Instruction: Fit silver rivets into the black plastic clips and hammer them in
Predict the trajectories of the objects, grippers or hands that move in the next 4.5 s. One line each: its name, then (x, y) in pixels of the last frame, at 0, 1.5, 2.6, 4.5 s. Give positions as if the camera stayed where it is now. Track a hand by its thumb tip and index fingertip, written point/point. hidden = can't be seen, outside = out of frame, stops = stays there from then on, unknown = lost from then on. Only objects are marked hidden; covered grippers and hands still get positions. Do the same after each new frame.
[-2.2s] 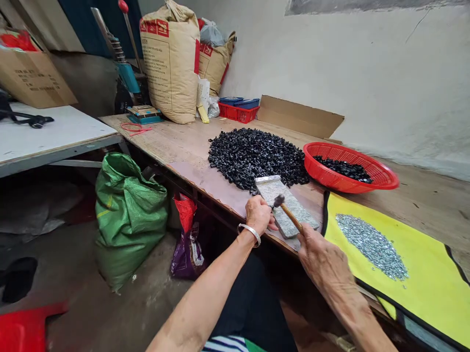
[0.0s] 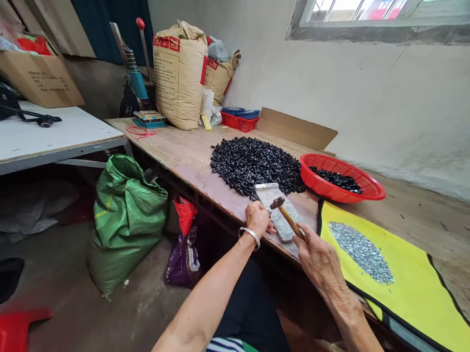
wooden-handled hammer: (297, 231) (311, 251) stops
black plastic clip: (269, 214) (267, 253) hidden hidden
left hand: (270, 214)/(268, 210) (268, 258)/(265, 248) (268, 260)/(261, 262) (259, 207)/(257, 200)
right hand: (297, 236)/(294, 227) (271, 258)/(270, 257) (368, 180)/(371, 184) (361, 244)/(365, 248)

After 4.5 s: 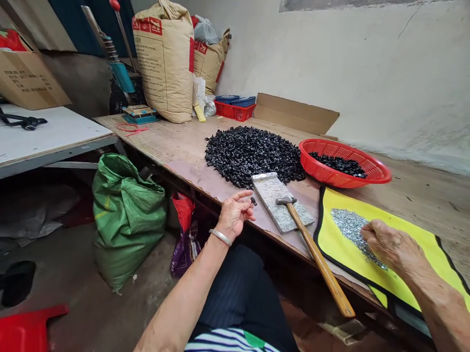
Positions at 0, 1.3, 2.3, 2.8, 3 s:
black plastic clip: (253, 201) (266, 242) (263, 244) (264, 247) (264, 251)
left hand: (255, 200)/(253, 193) (272, 244)/(265, 241) (269, 247)/(261, 243) (267, 249)/(262, 248) (266, 249)/(261, 247)
right hand: (364, 231)/(369, 235) (273, 238)/(271, 236) (269, 244)/(270, 247) (267, 247)/(271, 251) (267, 248)/(269, 252)

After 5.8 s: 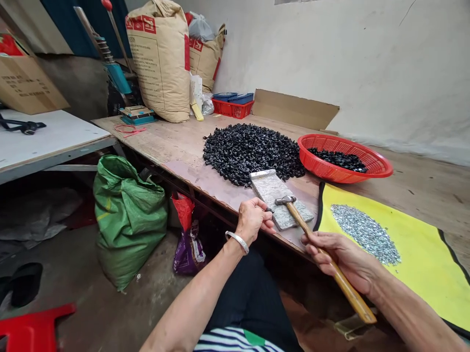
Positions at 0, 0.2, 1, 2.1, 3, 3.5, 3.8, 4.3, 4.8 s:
wooden-handled hammer: (314, 243) (318, 231) (307, 230) (304, 234) (300, 227) (303, 239) (303, 239) (303, 239) (306, 233)
black plastic clip: (269, 210) (269, 207) (269, 208) (268, 209) (264, 243) (269, 257) (264, 255) (261, 256) (262, 215)
small silver rivet: hidden hidden hidden hidden (267, 241) (273, 257) (264, 255) (265, 231) (265, 215)
left hand: (276, 214)/(268, 209) (276, 210)/(268, 206) (271, 210)/(267, 206) (270, 211)/(267, 206) (266, 248)/(262, 247) (270, 259)/(267, 258) (267, 261)/(259, 254) (264, 261)/(257, 253) (267, 219)/(260, 215)
right hand: (306, 238)/(307, 242) (309, 231)/(318, 243) (312, 237)/(309, 230) (308, 241)/(305, 228) (287, 236)/(281, 234) (271, 268)/(270, 255) (268, 269)/(266, 260) (266, 264)/(262, 262) (298, 230)/(304, 236)

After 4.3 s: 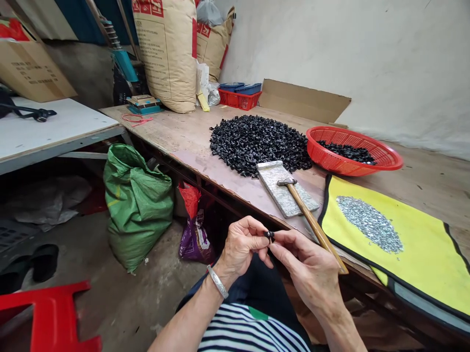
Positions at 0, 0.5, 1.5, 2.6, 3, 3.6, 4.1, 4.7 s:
wooden-handled hammer: (310, 219) (312, 219) (311, 223) (305, 220) (309, 206) (310, 204) (317, 208) (317, 208)
black plastic clip: (269, 237) (270, 201) (276, 199) (276, 194) (270, 184) (280, 179) (303, 210) hidden
small silver rivet: (273, 215) (273, 201) hidden hidden (273, 184) hidden hidden hidden
left hand: (273, 240)/(266, 234) (275, 205)/(267, 201) (277, 201)/(276, 198) (276, 199)/(275, 194) (271, 188)/(267, 185) (277, 181)/(274, 179) (305, 212)/(300, 209) (255, 172)/(256, 170)
right hand: (274, 243)/(271, 242) (304, 217)/(310, 222) (320, 228)/(322, 229) (308, 226)/(312, 223) (305, 207)/(304, 208) (310, 209)/(315, 201) (306, 207)/(306, 221) (359, 204)/(361, 205)

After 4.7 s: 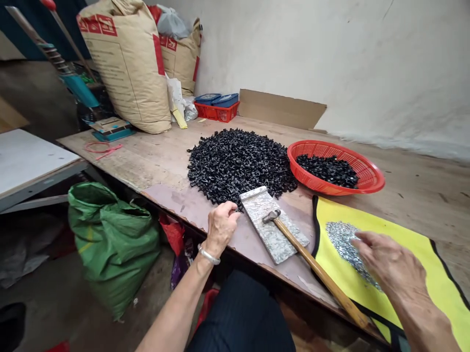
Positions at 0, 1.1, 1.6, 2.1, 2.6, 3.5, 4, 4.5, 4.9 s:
black plastic clip: hidden (247, 228) (272, 244) (270, 246) (277, 251) (277, 261) (272, 259) (273, 263) (276, 266)
left hand: (238, 213)/(239, 210) (249, 229)/(248, 233) (272, 242)/(268, 240) (274, 247)/(268, 243) (278, 251)/(271, 247) (280, 260)/(272, 256) (278, 262)/(273, 259) (280, 269)/(275, 264) (283, 270)/(278, 269)
right hand: (351, 242)/(353, 241) (362, 257)/(367, 260) (315, 257)/(316, 262) (285, 253)/(284, 255) (284, 253)/(283, 255) (286, 260)/(284, 260) (277, 258)/(279, 258) (277, 265)/(278, 264) (280, 266)/(284, 270)

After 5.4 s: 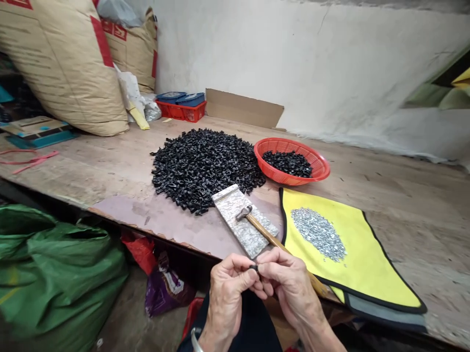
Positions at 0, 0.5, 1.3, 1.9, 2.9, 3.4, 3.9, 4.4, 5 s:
wooden-handled hammer: (275, 242) (275, 242) (275, 242) (275, 242) (279, 255) (277, 258) (283, 256) (270, 262) (288, 260)
black plastic clip: (254, 268) (267, 274) (254, 275) (260, 280) (236, 240) (237, 239) (236, 240) stops
left hand: (260, 269)/(257, 270) (271, 277)/(267, 275) (262, 277)/(259, 276) (267, 282)/(262, 282) (242, 241)/(235, 241) (240, 243)/(236, 240) (238, 244)/(234, 241) stops
right hand: (258, 266)/(265, 270) (270, 272)/(274, 276) (260, 269)/(266, 277) (265, 277)/(269, 284) (268, 253)/(274, 255) (272, 259)/(272, 258) (275, 267)/(275, 251) (273, 268)/(272, 257) (275, 268)/(274, 252)

